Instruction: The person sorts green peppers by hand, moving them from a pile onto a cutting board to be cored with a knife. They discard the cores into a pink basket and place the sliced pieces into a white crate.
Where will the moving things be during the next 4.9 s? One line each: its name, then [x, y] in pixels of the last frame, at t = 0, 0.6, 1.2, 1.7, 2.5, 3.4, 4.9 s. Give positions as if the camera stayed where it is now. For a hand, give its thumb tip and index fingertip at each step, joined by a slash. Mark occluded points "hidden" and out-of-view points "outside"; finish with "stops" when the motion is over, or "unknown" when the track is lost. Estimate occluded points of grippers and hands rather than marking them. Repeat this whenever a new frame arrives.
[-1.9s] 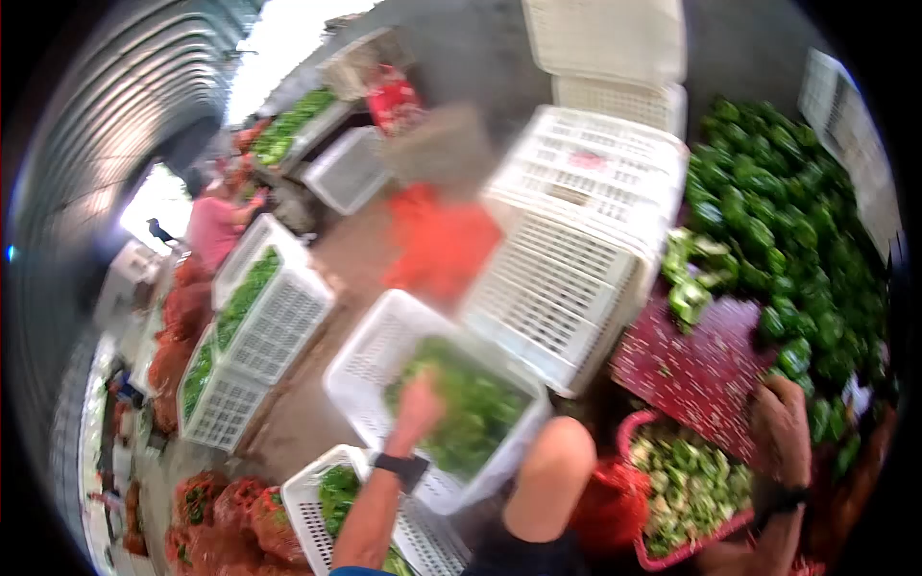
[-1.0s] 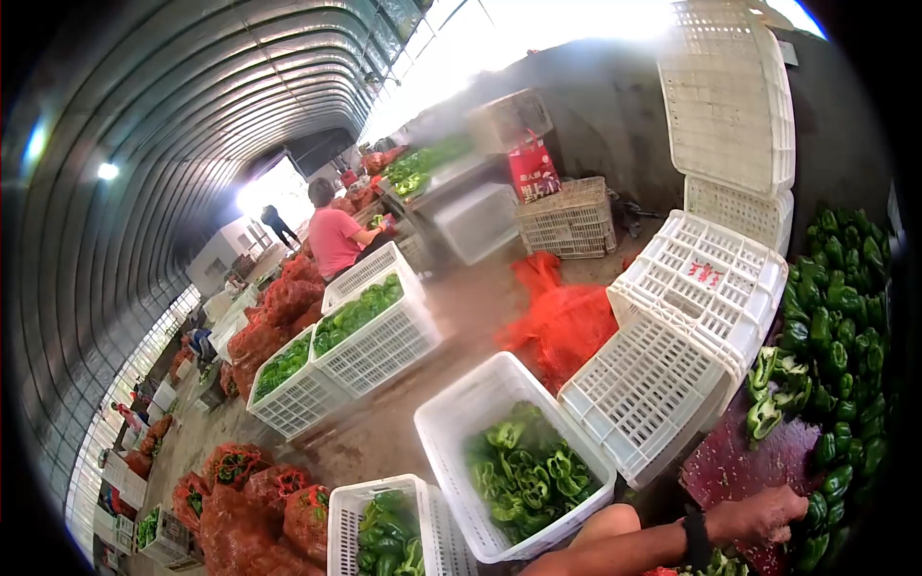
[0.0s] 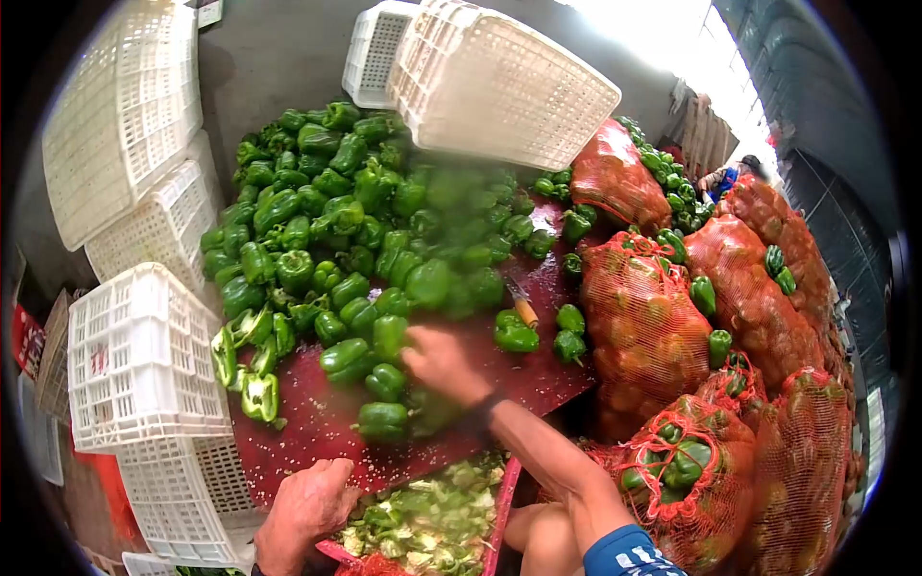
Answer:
knife with wooden handle: [520, 302] [512, 289] [479, 310] [479, 310] [479, 310] [479, 310] [505, 290]
small green pepper: [569, 347] [569, 347] [569, 347] [569, 347] [569, 347] [554, 342] [350, 450]
green bell pepper: [514, 333] [514, 333] [433, 336] stops
left hand: [352, 492]/[344, 473] [377, 495]/[363, 480] [384, 495]/[371, 481] [382, 487]/[371, 471] [360, 469]/[344, 460] [355, 498]/[349, 489] [363, 460]/[333, 440]
right hand: [407, 348]/[410, 330] [510, 308]/[523, 310] [471, 330]/[473, 328] [511, 279]/[509, 276] [459, 260]/[474, 253] [543, 344]/[560, 339] [504, 309]/[510, 321]

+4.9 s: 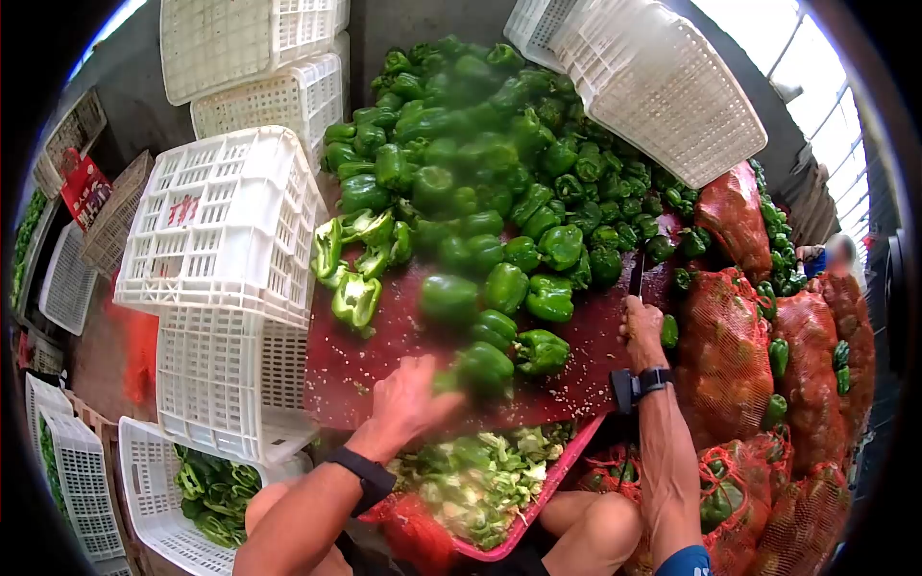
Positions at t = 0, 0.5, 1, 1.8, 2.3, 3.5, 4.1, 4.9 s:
knife with wooden handle: [637, 279] [486, 411] [432, 429] [461, 431] [481, 432] [578, 353] [522, 389] [489, 413]
small green pepper: [447, 382] [408, 399] [402, 402] [402, 400] [435, 394] [384, 324] stops
green bell pepper: [484, 370] [484, 370] [484, 370] [484, 370] [484, 370] [497, 379] [479, 378] [445, 390]
left hand: [455, 396]/[430, 367] [417, 426]/[408, 382] [406, 422]/[395, 399] [394, 416]/[382, 396] [437, 424]/[405, 365] [492, 379]/[481, 354] [474, 385]/[458, 357] [450, 407]/[439, 371]
right hand: [627, 296]/[629, 309] [500, 446]/[507, 449] [458, 464]/[463, 459] [412, 443]/[425, 446] [485, 435]/[501, 439] [577, 398]/[581, 409] [516, 429]/[532, 427] [488, 457]/[507, 455]

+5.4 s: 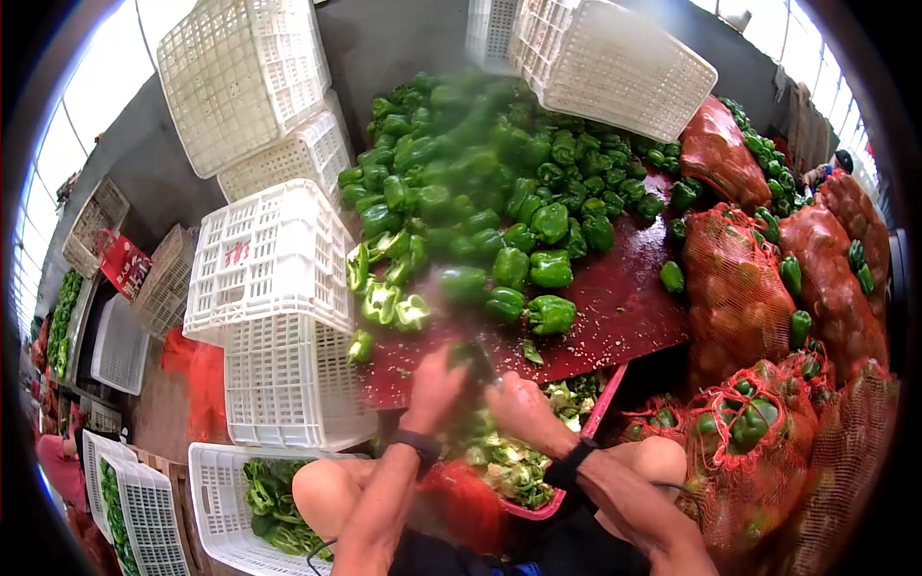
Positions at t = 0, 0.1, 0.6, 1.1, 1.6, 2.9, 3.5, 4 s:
knife with wooden handle: [484, 366] hidden hidden hidden [485, 355] [483, 369] [486, 371] [494, 347]
green bell pepper: [464, 356] [465, 348] [465, 338] [465, 342] [435, 356] [412, 309] [411, 310] hidden
left hand: [468, 365]/[458, 341] [469, 366]/[458, 340] [456, 343]/[448, 332] [454, 344]/[434, 325] [426, 365]/[428, 337] [411, 308]/[405, 299] [472, 322]/[471, 314] [436, 283]/[453, 263]
right hand: [495, 395]/[500, 400] [480, 384]/[491, 384] [476, 384]/[480, 389] [470, 397]/[486, 395] [499, 384]/[516, 381] [559, 311]/[560, 308] [498, 400]/[500, 388] [509, 378]/[515, 378]

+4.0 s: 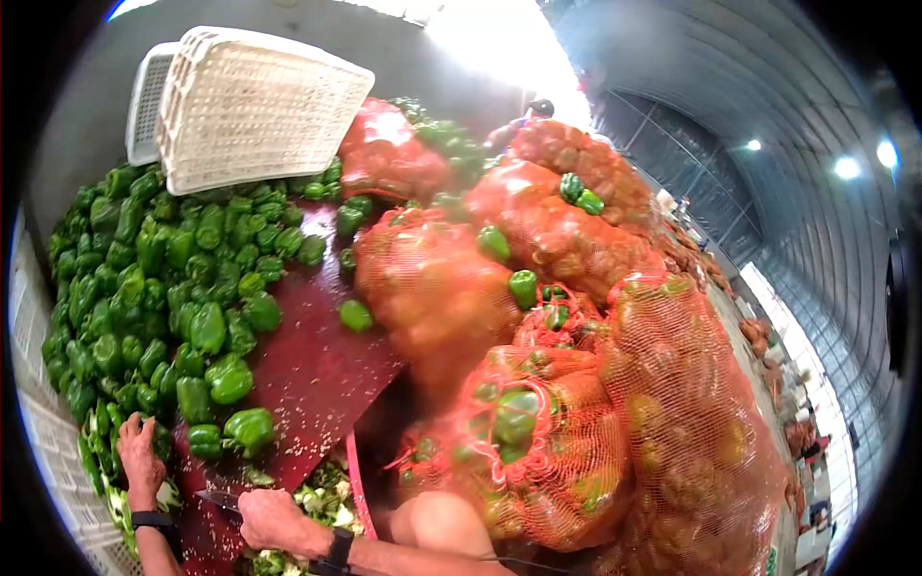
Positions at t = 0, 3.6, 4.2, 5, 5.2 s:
knife with wooden handle: [219, 500] hidden hidden [259, 569] [258, 568]
green bell pepper: [158, 439] hidden [217, 538] stops

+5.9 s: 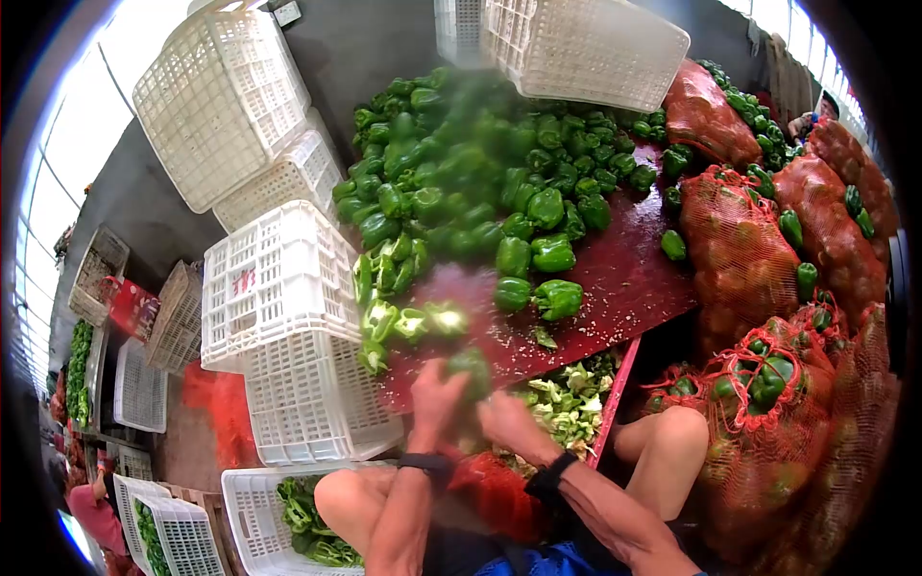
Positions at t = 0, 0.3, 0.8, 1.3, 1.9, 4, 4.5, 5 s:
knife with wooden handle: hidden hidden [517, 321] [582, 246] [595, 254] hidden hidden hidden
green bell pepper: [467, 373] [471, 370] [464, 349] [439, 339] hidden hidden hidden hidden
left hand: [465, 374]/[452, 365] [449, 373]/[433, 358] [499, 366]/[469, 332] [494, 328]/[482, 307] [522, 301]/[514, 277] unknown
right hand: [482, 410]/[497, 418] [481, 407]/[493, 407] [524, 334]/[529, 332] [597, 287]/[596, 291] [600, 285]/[605, 290] unknown

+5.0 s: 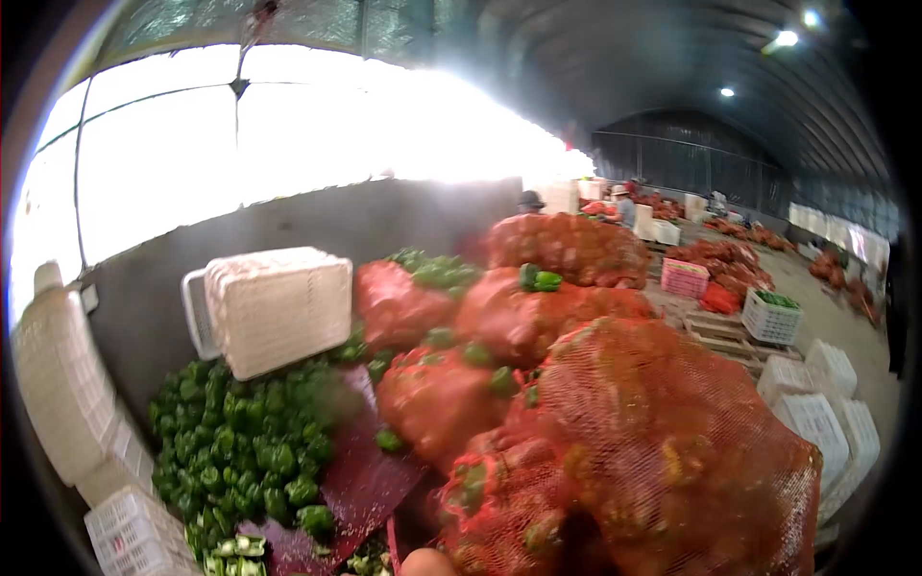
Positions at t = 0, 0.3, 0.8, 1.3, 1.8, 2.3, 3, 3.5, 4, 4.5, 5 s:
knife with wooden handle: hidden outside hidden hidden hidden hidden hidden [260, 485] [307, 461] [304, 467] [299, 480]
green bell pepper: hidden outside outside outside outside [278, 574] [273, 575] [252, 573] stops
green bell pepper: [316, 520] [316, 520] [316, 520] [316, 520] [316, 520] [316, 520] [316, 520] [316, 520] [330, 519] [331, 531] [306, 565]
left hand: outside/[283, 575] outside outside/[280, 575] outside/[275, 575] outside outside/[263, 575] [274, 575]/[256, 566] [290, 554]/[287, 544] [305, 519]/[300, 508] [315, 532]/[307, 515] [300, 560]/[294, 564]
right hand: outside outside outside outside outside outside outside [282, 508]/[288, 512] [318, 484]/[328, 492] [314, 486]/[326, 494] [310, 500]/[323, 506]

